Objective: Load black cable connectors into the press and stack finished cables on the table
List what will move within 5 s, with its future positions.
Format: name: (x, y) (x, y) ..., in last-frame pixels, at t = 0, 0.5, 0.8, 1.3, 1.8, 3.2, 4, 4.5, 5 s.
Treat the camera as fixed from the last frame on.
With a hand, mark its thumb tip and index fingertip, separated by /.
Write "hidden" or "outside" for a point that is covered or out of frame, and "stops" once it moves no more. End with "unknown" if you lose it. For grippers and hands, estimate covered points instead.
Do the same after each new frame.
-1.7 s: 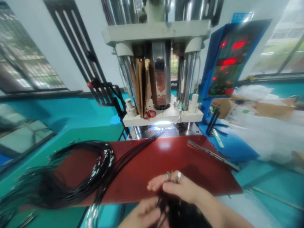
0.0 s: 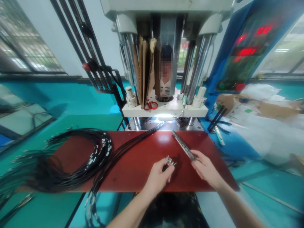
bunch of black cables with metal connectors: (166, 168) (174, 166) (174, 164) (169, 160) (171, 161) (155, 199) (156, 192) (158, 188) (159, 185)
long metal fixture bar: (184, 146) (177, 147) (172, 145) (176, 147) (172, 146) (169, 148) (168, 147) (172, 148) (170, 150)
left hand: (173, 166)/(171, 170) (181, 167)/(180, 169) (183, 167)/(180, 171) (177, 158)/(173, 164) (178, 158)/(176, 165) (175, 158)/(173, 164) (171, 157)/(168, 161) (165, 150)/(162, 155) (167, 151)/(162, 157)
right hand: (193, 158)/(190, 154) (185, 158)/(181, 151) (182, 160)/(179, 152) (184, 157)/(181, 152) (182, 160)/(179, 153) (180, 161)/(177, 154) (179, 163)/(177, 155) (182, 160)/(179, 154) (180, 163)/(177, 156)

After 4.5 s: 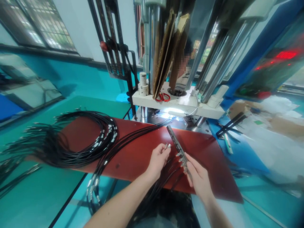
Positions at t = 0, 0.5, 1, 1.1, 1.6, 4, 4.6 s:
bunch of black cables with metal connectors: (161, 185) (162, 181) (161, 178) (161, 180) (159, 179) hidden (177, 160)
long metal fixture bar: (178, 147) (175, 149) (176, 149) (175, 149) (170, 151) (178, 146) (186, 152)
bunch of black cables with metal connectors: (116, 147) (116, 147) (116, 147) (116, 147) (116, 147) (177, 125) (197, 171)
long metal fixture bar: hidden hidden hidden hidden hidden (179, 111) (201, 126)
left hand: (172, 148)/(168, 152) (174, 149)/(168, 155) (166, 143)/(164, 150) (168, 146)/(164, 152) (169, 147)/(164, 152) (176, 137)/(177, 140) (210, 184)/(205, 193)
right hand: (188, 161)/(184, 154) (185, 164)/(182, 156) (186, 162)/(183, 155) (186, 163)/(182, 156) (182, 166)/(178, 157) (192, 101)/(188, 104) (224, 130)/(220, 133)

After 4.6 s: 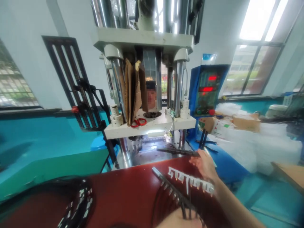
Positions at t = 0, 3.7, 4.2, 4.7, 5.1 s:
bunch of black cables with metal connectors: (165, 203) (157, 164) (159, 161) (162, 163) (162, 165)
long metal fixture bar: (178, 152) (183, 170) stops
left hand: (200, 217)/outside (162, 151)/(164, 153) (162, 150)/(165, 153) (150, 147)/(154, 140) (148, 148)/(154, 143)

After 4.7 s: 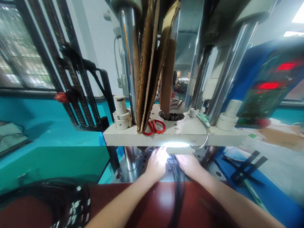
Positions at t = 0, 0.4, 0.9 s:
left hand: (164, 159)/(169, 150) (160, 159)/(169, 154) (177, 161)/(178, 151)

